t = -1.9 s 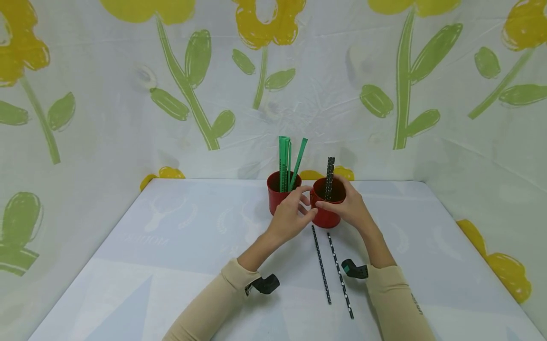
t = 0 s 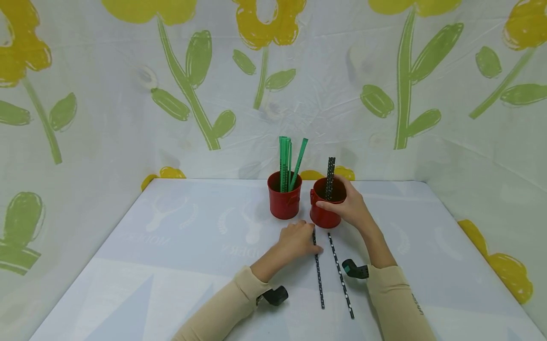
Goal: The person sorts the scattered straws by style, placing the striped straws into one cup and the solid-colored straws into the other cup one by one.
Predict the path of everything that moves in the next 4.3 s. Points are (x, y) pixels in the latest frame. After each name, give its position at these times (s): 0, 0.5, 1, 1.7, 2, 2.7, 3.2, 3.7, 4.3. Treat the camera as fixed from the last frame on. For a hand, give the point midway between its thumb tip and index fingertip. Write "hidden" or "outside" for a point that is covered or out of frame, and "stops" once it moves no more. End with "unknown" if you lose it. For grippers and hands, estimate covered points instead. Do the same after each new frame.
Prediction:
black straw with small white pattern: (318, 268) (307, 273) (304, 272) (303, 271) (303, 270) (304, 264) (312, 248) (313, 233) (311, 217)
left hand: (316, 245) (317, 250) (317, 252) (318, 249) (317, 247) (319, 238) (319, 222) (317, 213) (313, 200)

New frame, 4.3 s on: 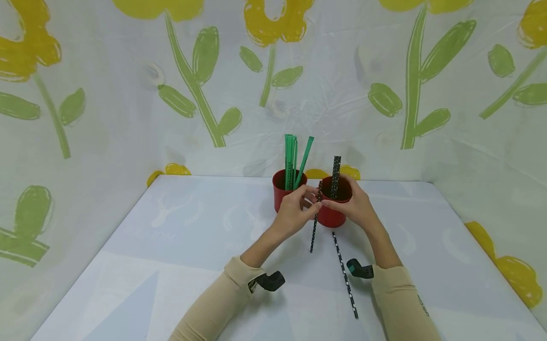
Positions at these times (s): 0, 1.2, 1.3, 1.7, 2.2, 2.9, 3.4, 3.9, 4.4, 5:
black straw with small white pattern: (316, 216) (327, 167) (327, 170) (329, 172) (334, 184) hidden hidden hidden hidden hidden
left hand: (319, 199) (326, 148) (327, 151) (329, 154) (332, 156) (329, 162) (331, 186) (336, 222) (337, 231) (341, 241)

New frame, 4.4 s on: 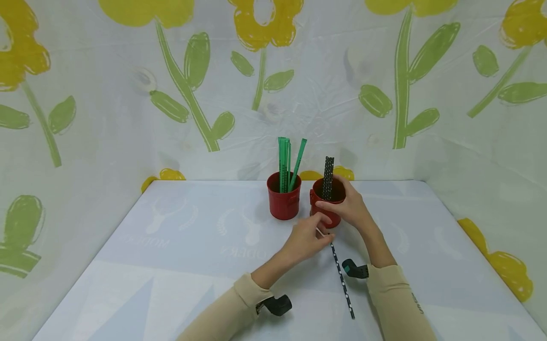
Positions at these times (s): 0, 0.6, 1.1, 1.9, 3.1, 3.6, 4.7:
black straw with large white spots: (341, 275) (341, 275) (341, 275) (323, 279) (308, 273) (310, 271) (315, 266)
left hand: (331, 232) (336, 241) (337, 247) (325, 251) (322, 248) (323, 247) (327, 241)

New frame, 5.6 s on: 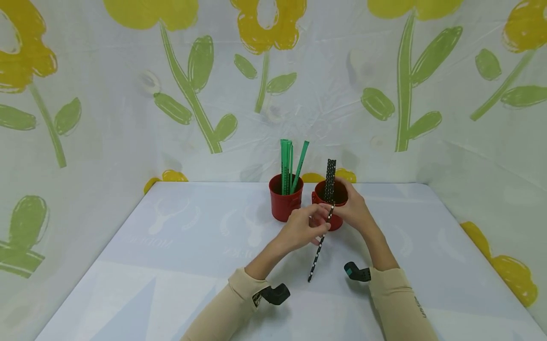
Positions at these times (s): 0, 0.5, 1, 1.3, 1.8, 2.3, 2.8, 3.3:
black straw with large white spots: (320, 243) (324, 224) (326, 181) (327, 166) (325, 174) (326, 178) (338, 189) (338, 189)
left hand: (329, 224) (327, 209) (327, 162) (328, 150) (325, 158) (326, 162) (325, 165) (319, 173)

